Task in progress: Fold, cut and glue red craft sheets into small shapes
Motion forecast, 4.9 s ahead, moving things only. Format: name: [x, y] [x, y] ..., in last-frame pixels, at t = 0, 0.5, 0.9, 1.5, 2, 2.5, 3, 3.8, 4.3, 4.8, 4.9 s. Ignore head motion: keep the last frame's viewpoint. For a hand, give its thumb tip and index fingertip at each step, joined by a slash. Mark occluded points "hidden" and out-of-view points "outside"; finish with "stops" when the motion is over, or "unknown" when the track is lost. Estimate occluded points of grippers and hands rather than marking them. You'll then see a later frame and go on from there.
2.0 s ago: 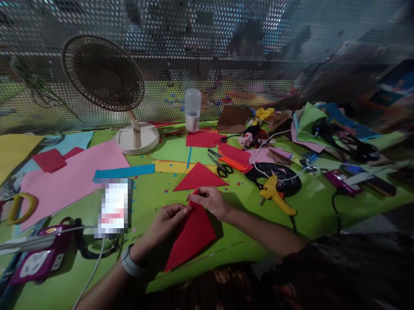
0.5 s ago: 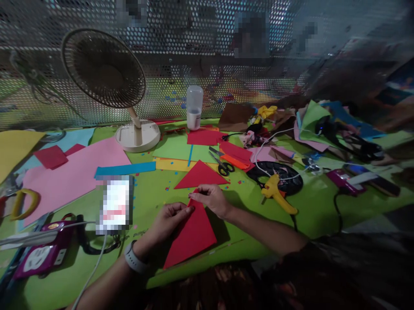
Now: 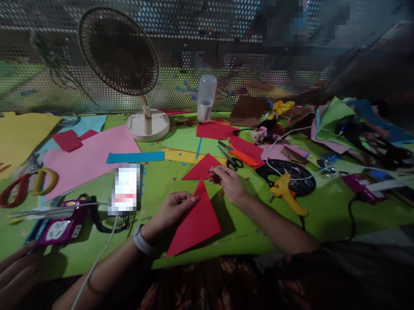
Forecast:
folded red triangular sheet: [198, 222] [197, 229] [208, 210] [201, 218] [201, 217] [200, 219] [197, 224] [206, 221] stops
left hand: [199, 198]/[192, 209] [199, 195]/[194, 207] [200, 201]/[193, 213] [199, 200]/[194, 211] [199, 199]/[194, 211] [199, 202]/[196, 210] [199, 199]/[194, 211] [190, 191]/[188, 196] [191, 194]/[190, 200] stops
right hand: [211, 170]/[209, 173] [197, 187]/[201, 191] [212, 170]/[216, 175] [206, 176]/[209, 182] [197, 192]/[199, 192] [207, 177]/[207, 178] [198, 188]/[201, 189] stops

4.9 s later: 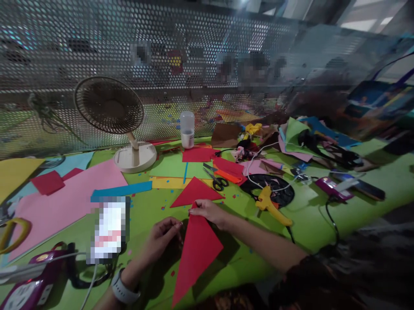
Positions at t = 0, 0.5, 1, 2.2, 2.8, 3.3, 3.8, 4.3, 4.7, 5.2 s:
folded red triangular sheet: [197, 251] [196, 247] [194, 247] [189, 243] [191, 239] [205, 192] [180, 220] [176, 211] [178, 231] [172, 234]
left hand: [183, 223]/[182, 229] [183, 223]/[180, 233] [182, 222]/[183, 231] [184, 225]/[181, 235] [183, 225]/[181, 236] [173, 220]/[176, 226] [178, 225]/[177, 223] [157, 208]/[160, 209] [170, 214]/[172, 213] [168, 214]/[169, 212]
right hand: [189, 211]/[193, 212] [189, 211]/[193, 211] [189, 209]/[192, 209] [193, 200]/[195, 203] [191, 208]/[193, 208] [213, 177]/[214, 178] [196, 199]/[197, 197] [199, 197]/[202, 199] [189, 220]/[189, 220] [191, 226]/[191, 228]

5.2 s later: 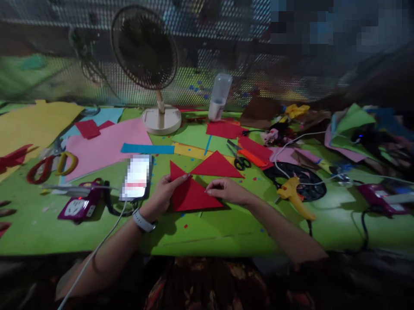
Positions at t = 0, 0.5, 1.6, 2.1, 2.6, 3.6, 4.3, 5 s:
folded red triangular sheet: [188, 194] [186, 193] [183, 193] [187, 197] [188, 195] [201, 221] [203, 231] [198, 223]
left hand: [187, 176]/[187, 175] [185, 175]/[183, 173] [183, 175]/[181, 174] [189, 179]/[186, 178] [190, 180]/[186, 178] [201, 205]/[202, 209] [204, 214]/[200, 219] [199, 206]/[193, 213]
right hand: [206, 192]/[206, 194] [205, 191]/[203, 190] [215, 191]/[213, 197] [205, 200]/[209, 200] [203, 195]/[203, 194] [210, 212]/[211, 210] [210, 219]/[213, 221] [208, 211]/[204, 210]

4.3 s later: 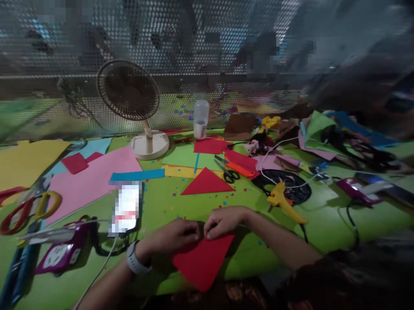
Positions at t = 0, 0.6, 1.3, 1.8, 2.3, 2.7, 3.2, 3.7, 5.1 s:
folded red triangular sheet: [202, 257] [196, 249] [223, 154] [185, 218] [185, 207] [183, 206] [179, 202] [190, 205] [191, 178]
left hand: [200, 237]/[198, 244] [195, 229]/[190, 238] [182, 206]/[179, 210] [185, 225]/[184, 224] [179, 204]/[182, 204] [185, 203]/[184, 202] [174, 194]/[177, 193] [181, 194]/[188, 196] [183, 202]/[188, 191]
right hand: [208, 242]/[211, 243] [205, 233]/[201, 232] [222, 166]/[221, 173] [196, 209]/[198, 209] [198, 204]/[198, 203] [197, 209]/[199, 205] [219, 205]/[220, 204] [208, 211]/[196, 210] [215, 185]/[216, 185]

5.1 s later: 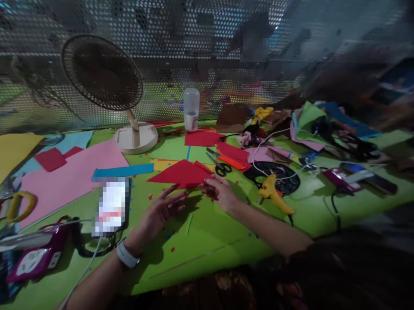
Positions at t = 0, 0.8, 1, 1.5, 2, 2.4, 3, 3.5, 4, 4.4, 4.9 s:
folded red triangular sheet: [181, 175] [179, 188] [178, 191] [180, 203] [179, 199] stops
right hand: [206, 181]/[207, 181] [211, 169]/[207, 177] [221, 163]/[220, 163] [200, 213]/[198, 207] [200, 213]/[197, 205] [206, 197]/[203, 193] [199, 215]/[198, 208] [197, 216]/[196, 207] [200, 219]/[197, 210] [199, 219]/[200, 212] [198, 219]/[203, 214]

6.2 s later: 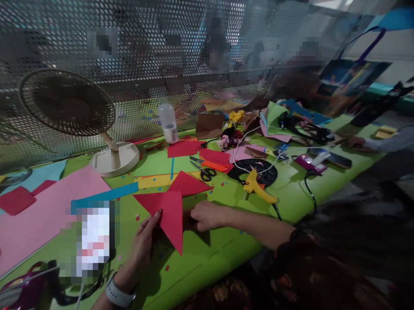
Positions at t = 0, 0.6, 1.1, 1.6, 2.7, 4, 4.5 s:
right hand: [190, 228]/[193, 222] [188, 229]/[192, 221] [189, 229]/[193, 221] [189, 228]/[194, 222] [189, 228]/[191, 220] [187, 221]/[170, 215] [181, 228]/[170, 232]

